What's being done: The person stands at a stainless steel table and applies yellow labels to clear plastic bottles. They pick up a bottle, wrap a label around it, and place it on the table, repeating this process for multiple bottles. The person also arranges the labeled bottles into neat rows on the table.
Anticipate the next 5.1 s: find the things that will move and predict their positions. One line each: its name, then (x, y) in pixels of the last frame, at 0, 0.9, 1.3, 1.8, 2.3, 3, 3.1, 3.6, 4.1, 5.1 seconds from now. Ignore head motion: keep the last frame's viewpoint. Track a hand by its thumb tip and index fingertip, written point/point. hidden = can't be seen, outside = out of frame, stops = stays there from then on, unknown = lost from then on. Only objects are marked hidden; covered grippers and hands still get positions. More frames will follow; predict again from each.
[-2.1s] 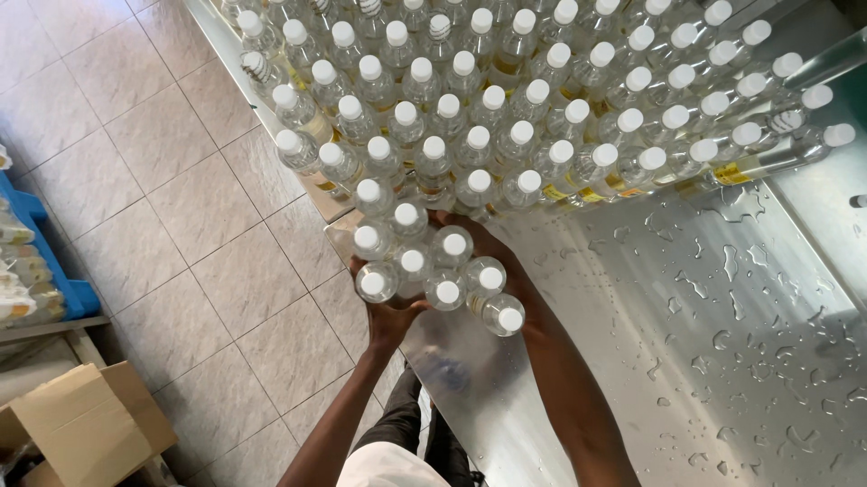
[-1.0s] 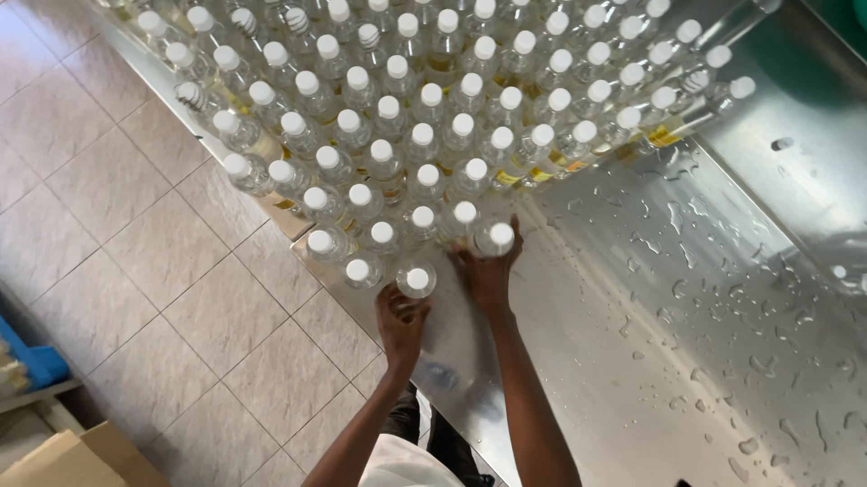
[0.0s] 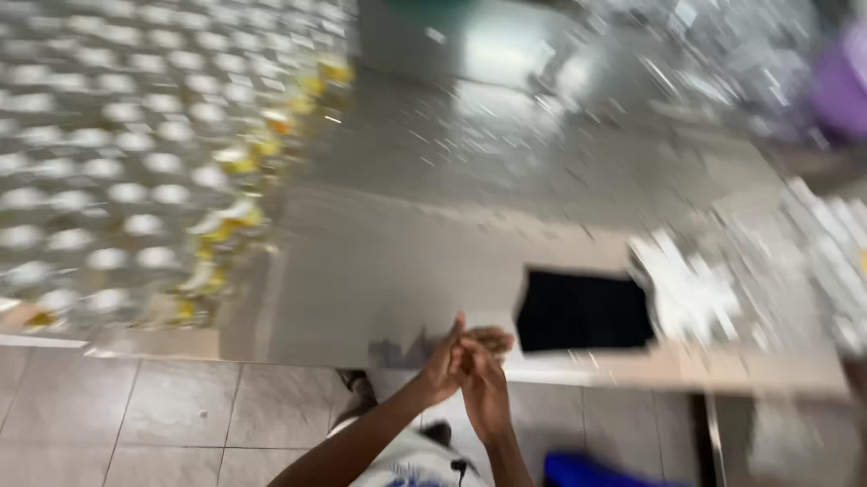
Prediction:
stack of yellow labels: hidden (773, 285) (773, 285) (775, 265) (773, 263) (794, 269) (798, 269) (826, 277) (819, 284) (811, 284)
clear bottle with white cap: hidden hidden (678, 255) (678, 255) (678, 255) (678, 255) (678, 255) (678, 252) (631, 237) (495, 283)
left hand: (455, 328)/(496, 343) (475, 351)/(478, 348) (538, 315)/(540, 318) (582, 333)/(581, 337) (617, 328)/(616, 332) (629, 314)/(628, 316) (639, 302)/(634, 304) (675, 269)/(689, 238) (638, 249)/(605, 220) (496, 277)/(476, 267)
right hand: (483, 369)/(469, 355) (501, 466)/(508, 451) (609, 418)/(604, 416) (751, 287)/(785, 284) (744, 294)/(772, 282) (760, 292)/(782, 286) (763, 293)/(783, 285) (795, 287)/(810, 286) (785, 290)/(805, 285) (797, 286)/(806, 290)

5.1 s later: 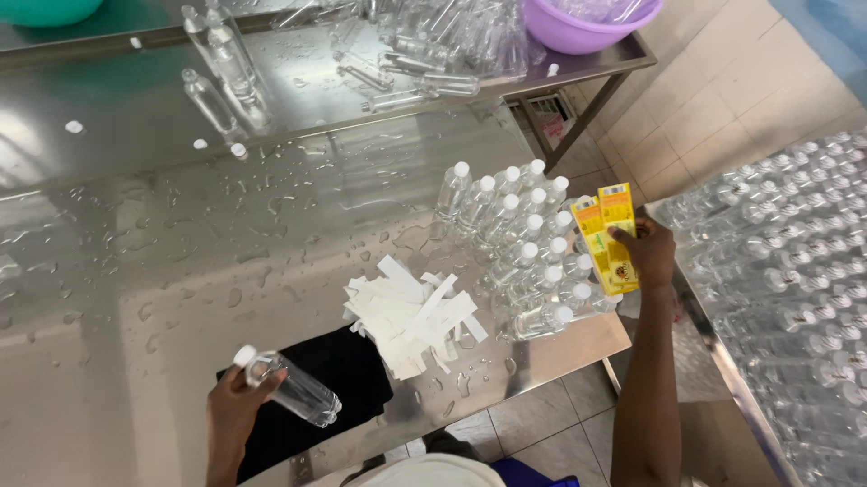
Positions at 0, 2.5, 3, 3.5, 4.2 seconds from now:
clear bottle with white cap: (291, 387) (309, 376) stops
yellow label: hidden outside outside outside (248, 477)
left hand: (284, 382)/(268, 375) outside outside outside (225, 481)/(242, 466)
right hand: (609, 237)/(622, 236) outside outside outside outside/(235, 460)

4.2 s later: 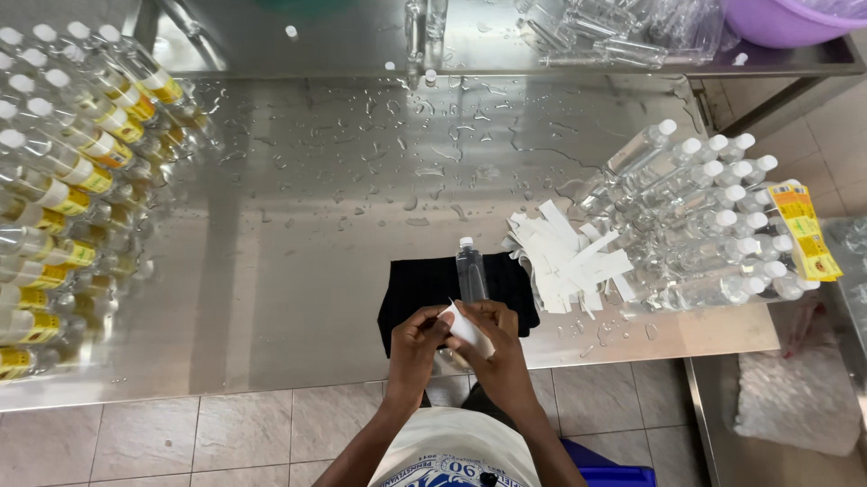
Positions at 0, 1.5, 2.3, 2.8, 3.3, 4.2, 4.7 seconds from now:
yellow label: (467, 330) (548, 292) (697, 281) (576, 275) (493, 289) (478, 311) (476, 310)
left hand: (453, 326)/(459, 322) (550, 301)/(553, 278) (528, 254)/(520, 250) (583, 294)/(573, 280) (500, 292)/(498, 285) (471, 317)/(463, 321) (474, 316)/(459, 319)
right hand: (452, 349)/(456, 314) (568, 297)/(558, 288) (743, 298)/(743, 290) (605, 280)/(602, 272) (515, 287)/(515, 283) (495, 314)/(495, 327) (490, 312)/(491, 324)

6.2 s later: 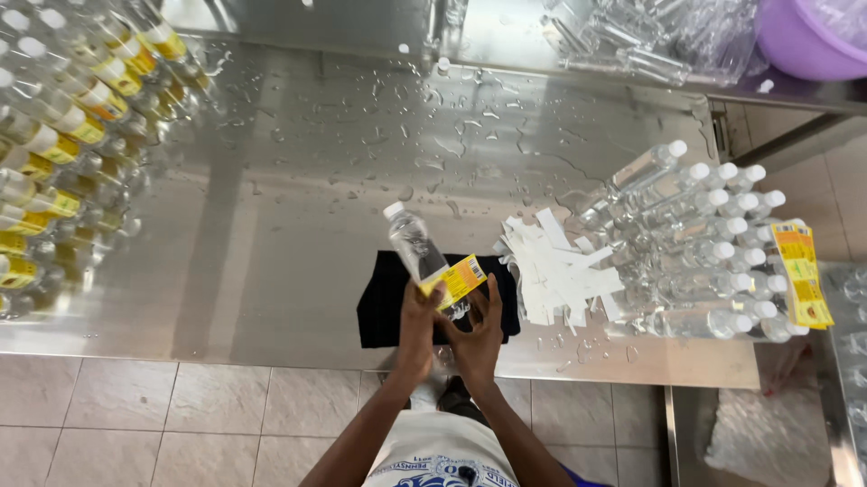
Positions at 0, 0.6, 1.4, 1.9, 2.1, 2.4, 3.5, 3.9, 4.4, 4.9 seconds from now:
clear bottle with white cap: (424, 258) (352, 311) (266, 284) stops
yellow label: (452, 280) (381, 330) (295, 289) stops
clear bottle with white cap: (694, 323) (694, 323) (703, 328) (522, 323) (451, 302) (457, 301) (476, 285) (471, 288) (464, 301) (464, 301)
yellow label: hidden hidden hidden hidden hidden hidden (800, 277) (838, 276) (601, 301) (512, 299)
left hand: (445, 287)/(428, 283) (366, 326)/(359, 286) (293, 279)/(239, 271) (387, 342)/(347, 338) (444, 322)/(418, 304) (449, 319)/(421, 302) (510, 307)/(482, 280) (517, 317)/(501, 292) (571, 291)/(557, 268) (484, 282)/(480, 284)
right hand: (436, 323)/(496, 286) (371, 356)/(390, 297) (685, 331)/(731, 345) (529, 318)/(545, 308) (442, 297)/(462, 288) (563, 289)/(558, 294) (841, 326)/(826, 325) outside/(866, 328) (614, 366)/(619, 358) (544, 377)/(538, 366)

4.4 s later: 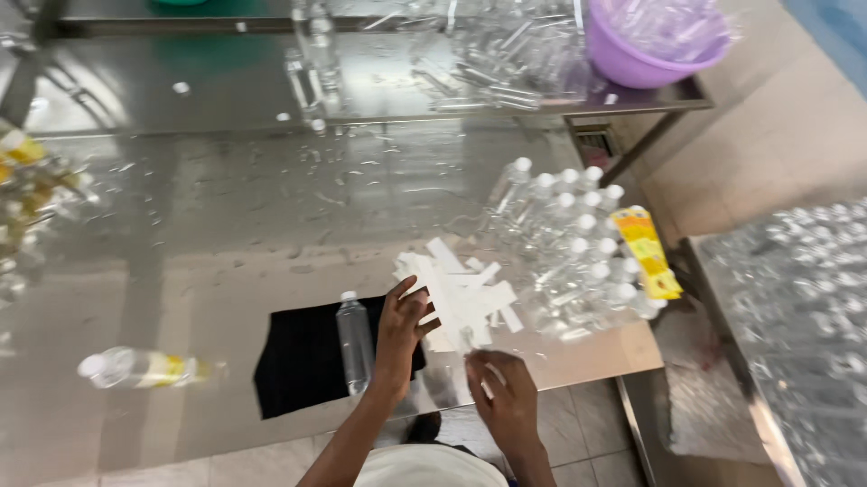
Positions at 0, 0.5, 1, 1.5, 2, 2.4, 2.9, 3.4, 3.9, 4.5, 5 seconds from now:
yellow label: (451, 311) (376, 328) (353, 328) (336, 356) (358, 355) (388, 361) (325, 327) (406, 344) (434, 356) (526, 333) (513, 321)
white backing paper strip: hidden hidden hidden hidden hidden (410, 342) (494, 296) hidden hidden hidden hidden
left hand: (422, 307)/(419, 289) (350, 317)/(348, 320) (345, 344)/(338, 347) (326, 356)/(333, 357) (359, 364)/(367, 353) (379, 345)/(382, 336) (304, 324)/(284, 309) (407, 335)/(397, 311) (419, 346)/(425, 331) (414, 275)/(417, 279) (462, 315)/(479, 333)
right hand: (474, 371)/(476, 362) (415, 398)/(406, 389) (347, 359)/(359, 325) (333, 373)/(339, 341) (366, 358)/(364, 349) (424, 348)/(421, 355) (500, 311)/(512, 307) (429, 333)/(426, 326) (428, 341)/(425, 345) (571, 368)/(568, 360) (513, 368)/(505, 359)

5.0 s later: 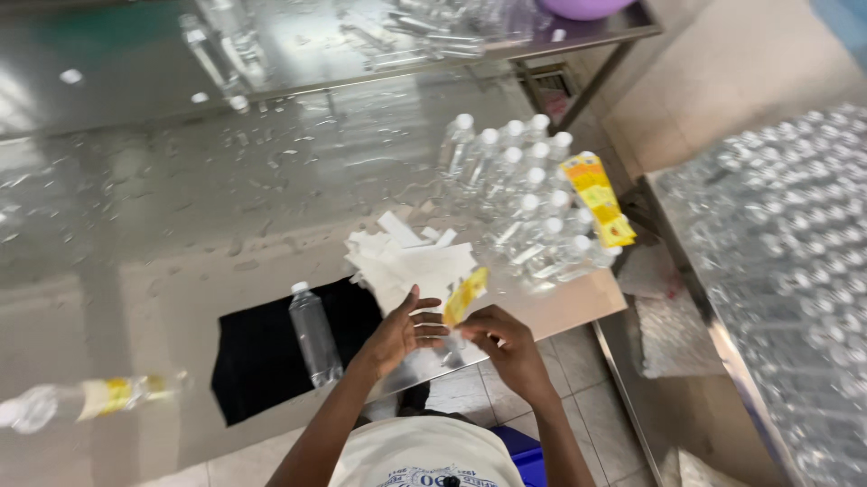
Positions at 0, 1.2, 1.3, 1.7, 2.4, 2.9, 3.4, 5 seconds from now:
clear bottle with white cap: (316, 335) (316, 335) (316, 335) (316, 335) (316, 335) (312, 327) (199, 372) hidden
yellow label: (465, 296) (323, 355) (322, 359) (323, 359) (327, 358) (329, 353) (255, 375) hidden
left hand: (416, 294)/(438, 308) (313, 371)/(305, 374) (312, 373)/(298, 373) (314, 372)/(297, 375) (318, 371)/(300, 374) (311, 380)/(272, 376) (205, 384)/(217, 350) (275, 379)/(264, 372)
right hand: (469, 344)/(460, 337) (340, 360)/(348, 369) (339, 361)/(346, 370) (339, 362)/(349, 369) (345, 362)/(353, 366) (323, 378)/(360, 354) (251, 427)/(303, 346) (634, 224)/(640, 227)

